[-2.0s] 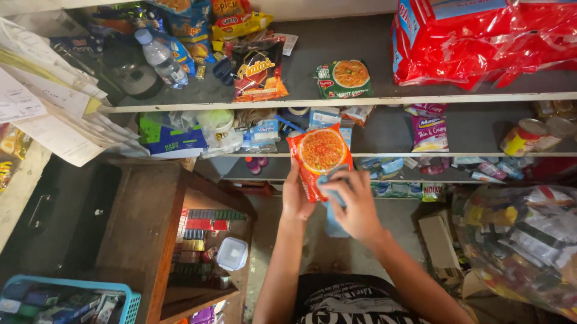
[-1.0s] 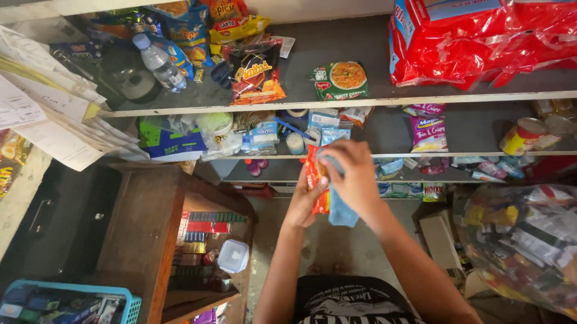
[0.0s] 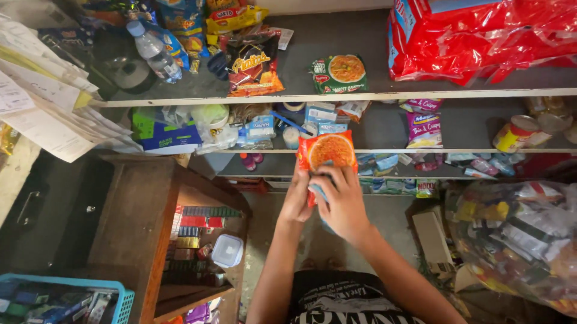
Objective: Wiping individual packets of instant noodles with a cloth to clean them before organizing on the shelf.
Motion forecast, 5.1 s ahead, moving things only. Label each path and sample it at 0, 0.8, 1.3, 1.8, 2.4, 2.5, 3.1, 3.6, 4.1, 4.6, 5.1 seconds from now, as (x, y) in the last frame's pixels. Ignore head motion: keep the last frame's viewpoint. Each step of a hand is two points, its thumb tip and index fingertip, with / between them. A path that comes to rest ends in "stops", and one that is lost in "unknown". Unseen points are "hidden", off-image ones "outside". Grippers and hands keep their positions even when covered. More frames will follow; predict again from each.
orange instant noodle packet: (327, 164) (321, 179) (318, 166) (316, 172) (314, 177) (315, 177) (314, 167) (314, 170) (323, 161) (327, 163) (328, 164)
blue cloth: (320, 195) (342, 202) (336, 205) (334, 201) (337, 200) (337, 196) (333, 199) (334, 192) (324, 207) (342, 213) (363, 178)
left hand: (305, 167)/(310, 148) (312, 172)/(317, 154) (295, 161)/(314, 150) (322, 176)/(312, 151) (323, 193)/(313, 156) (325, 188)/(315, 155) (297, 164)/(306, 151) (311, 167)/(307, 149) (285, 163)/(309, 142) (317, 173)/(313, 155) (310, 169)/(322, 157)
right hand: (316, 192)/(314, 181) (329, 162)/(330, 155) (332, 178)/(331, 170) (326, 162)/(325, 153) (317, 165)/(315, 155) (326, 152)/(324, 143) (329, 169)/(329, 161) (329, 149)/(329, 143) (309, 182)/(330, 148) (344, 170)/(346, 152) (360, 146)/(377, 128)

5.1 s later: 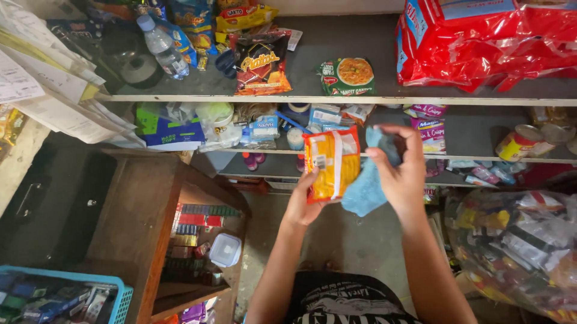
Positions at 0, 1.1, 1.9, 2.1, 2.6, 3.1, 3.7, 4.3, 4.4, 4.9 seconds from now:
orange instant noodle packet: (332, 165) (324, 165) (329, 172) (333, 181) (324, 185) (325, 183) (322, 167) (320, 164) (320, 164) (325, 175)
blue cloth: (369, 180) (319, 197) (339, 208) (359, 192) (345, 199) (348, 199) (335, 206) (337, 203) stops
left hand: (314, 169)/(326, 157) (298, 156)/(329, 150) (307, 162)/(332, 157) (314, 170)/(338, 165) (314, 166)/(335, 160) (307, 165)/(329, 159) (296, 153)/(321, 143) (292, 146)/(328, 136) (292, 146)/(328, 136) (305, 158)/(325, 152)
right hand: (367, 148)/(385, 130) (318, 194)/(313, 187) (340, 181)/(334, 172) (360, 152)/(358, 144) (339, 161)/(336, 151) (347, 159)/(344, 149) (332, 183)/(329, 171) (334, 195)/(327, 185) (343, 184)/(339, 174) (340, 168)/(335, 158)

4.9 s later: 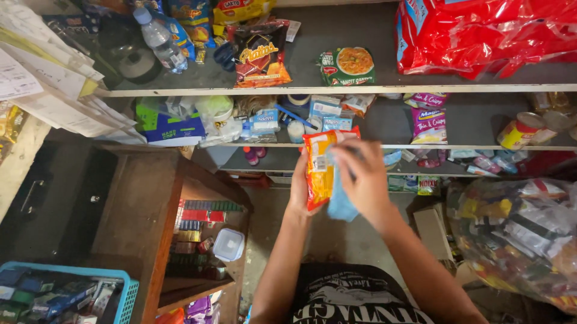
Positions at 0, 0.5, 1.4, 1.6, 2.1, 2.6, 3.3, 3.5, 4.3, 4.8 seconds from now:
orange instant noodle packet: (325, 168) (334, 161) (321, 170) (323, 166) (329, 152) (326, 145) (340, 152) (331, 153) (321, 147) (323, 148)
blue cloth: (340, 193) (328, 195) (345, 181) (345, 181) (335, 192) (340, 174) (347, 209) (357, 198) (319, 180) (334, 178)
left hand: (305, 151)/(324, 145) (309, 148)/(335, 148) (304, 150)/(329, 145) (305, 147)/(327, 142) (301, 137)/(330, 127) (307, 145)/(333, 135) (322, 149)/(333, 141) (315, 153)/(327, 144) (295, 139)/(316, 129) (297, 139)/(317, 132)
right hand: (339, 160)/(334, 150) (319, 186)/(312, 175) (351, 146)/(347, 136) (349, 135)/(347, 128) (342, 170)/(338, 163) (318, 171)/(336, 143) (364, 155)/(355, 147) (370, 150)/(378, 141) (321, 191)/(304, 169) (315, 199)/(297, 177)

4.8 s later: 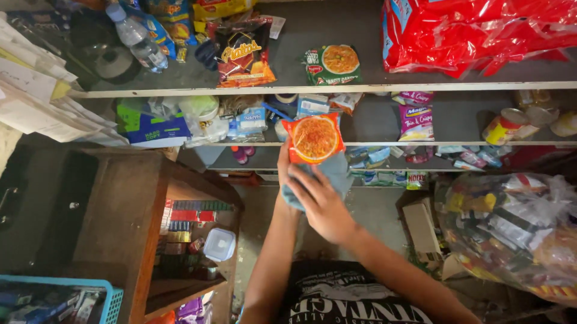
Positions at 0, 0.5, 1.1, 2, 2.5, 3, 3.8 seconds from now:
orange instant noodle packet: (314, 147) (311, 146) (315, 153) (319, 149) (320, 139) (316, 146) (332, 138)
blue cloth: (325, 178) (319, 190) (320, 187) (319, 184) (334, 166) (329, 193) (350, 203)
left hand: (286, 138)/(307, 130) (285, 136)/(309, 125) (294, 141)/(320, 136) (292, 141)/(312, 135) (295, 141)/(313, 137) (288, 132)/(315, 122) (328, 156)/(304, 119)
right hand: (306, 200)/(287, 178) (329, 195)/(312, 166) (330, 180)/(315, 152) (318, 197)/(297, 172) (317, 181)/(306, 152) (344, 192)/(332, 165) (356, 156)/(352, 151)

